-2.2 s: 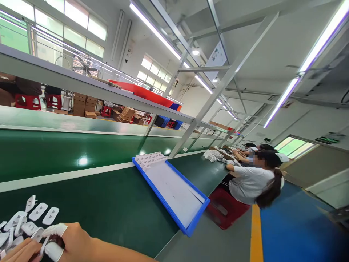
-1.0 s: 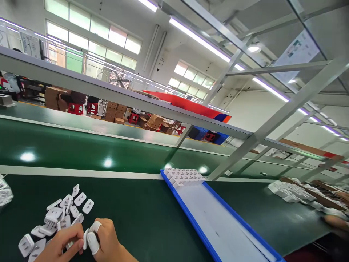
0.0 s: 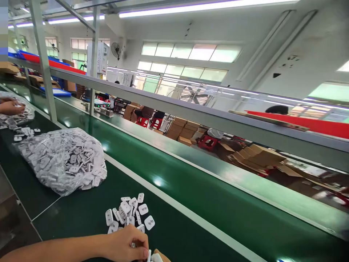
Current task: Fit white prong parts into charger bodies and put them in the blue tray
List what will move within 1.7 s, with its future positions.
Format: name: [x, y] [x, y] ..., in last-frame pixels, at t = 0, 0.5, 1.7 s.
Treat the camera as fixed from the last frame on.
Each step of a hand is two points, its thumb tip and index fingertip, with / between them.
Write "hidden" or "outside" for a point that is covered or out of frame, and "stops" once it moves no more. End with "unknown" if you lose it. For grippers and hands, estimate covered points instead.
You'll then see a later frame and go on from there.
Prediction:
white prong plate: [149, 255] [149, 260] [142, 247]
left hand: [152, 255]/[145, 261] [144, 257]/[129, 252] [139, 243]/[141, 240]

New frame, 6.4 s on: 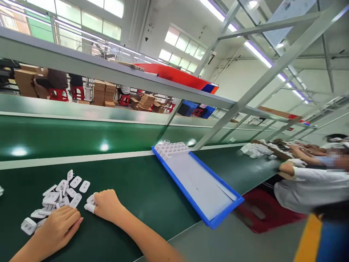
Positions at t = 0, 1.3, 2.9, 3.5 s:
white prong plate: [91, 199] hidden [85, 203] [82, 210]
white charger body: hidden [146, 141] [60, 204] [74, 216]
left hand: [79, 216]/[76, 225] [80, 205]/[75, 216] [65, 209]/[69, 199] [80, 220]/[83, 205]
right hand: [91, 206]/[97, 203] [143, 136]/[142, 137] [80, 203]/[84, 206] [76, 207]/[82, 207]

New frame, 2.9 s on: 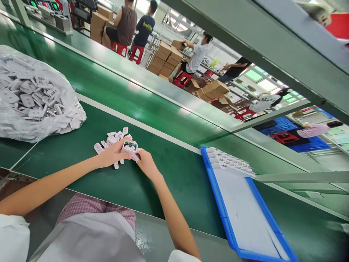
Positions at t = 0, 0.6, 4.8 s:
white charger body: [129, 148] [132, 161] [243, 173]
left hand: [133, 154]/[133, 148] [137, 167]/[138, 158] unknown
right hand: [132, 155]/[133, 158] [140, 157]/[141, 159] [244, 168]/[242, 167]

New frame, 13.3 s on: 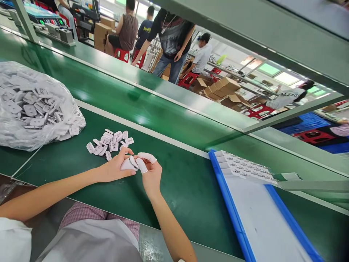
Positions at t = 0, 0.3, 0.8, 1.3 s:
left hand: [136, 172]/[133, 156] [134, 171]/[132, 157] [134, 170]/[132, 158] [134, 165]/[129, 158]
right hand: [137, 158]/[137, 156] [136, 158]/[135, 157] [137, 158]/[138, 154] [137, 156]/[141, 148]

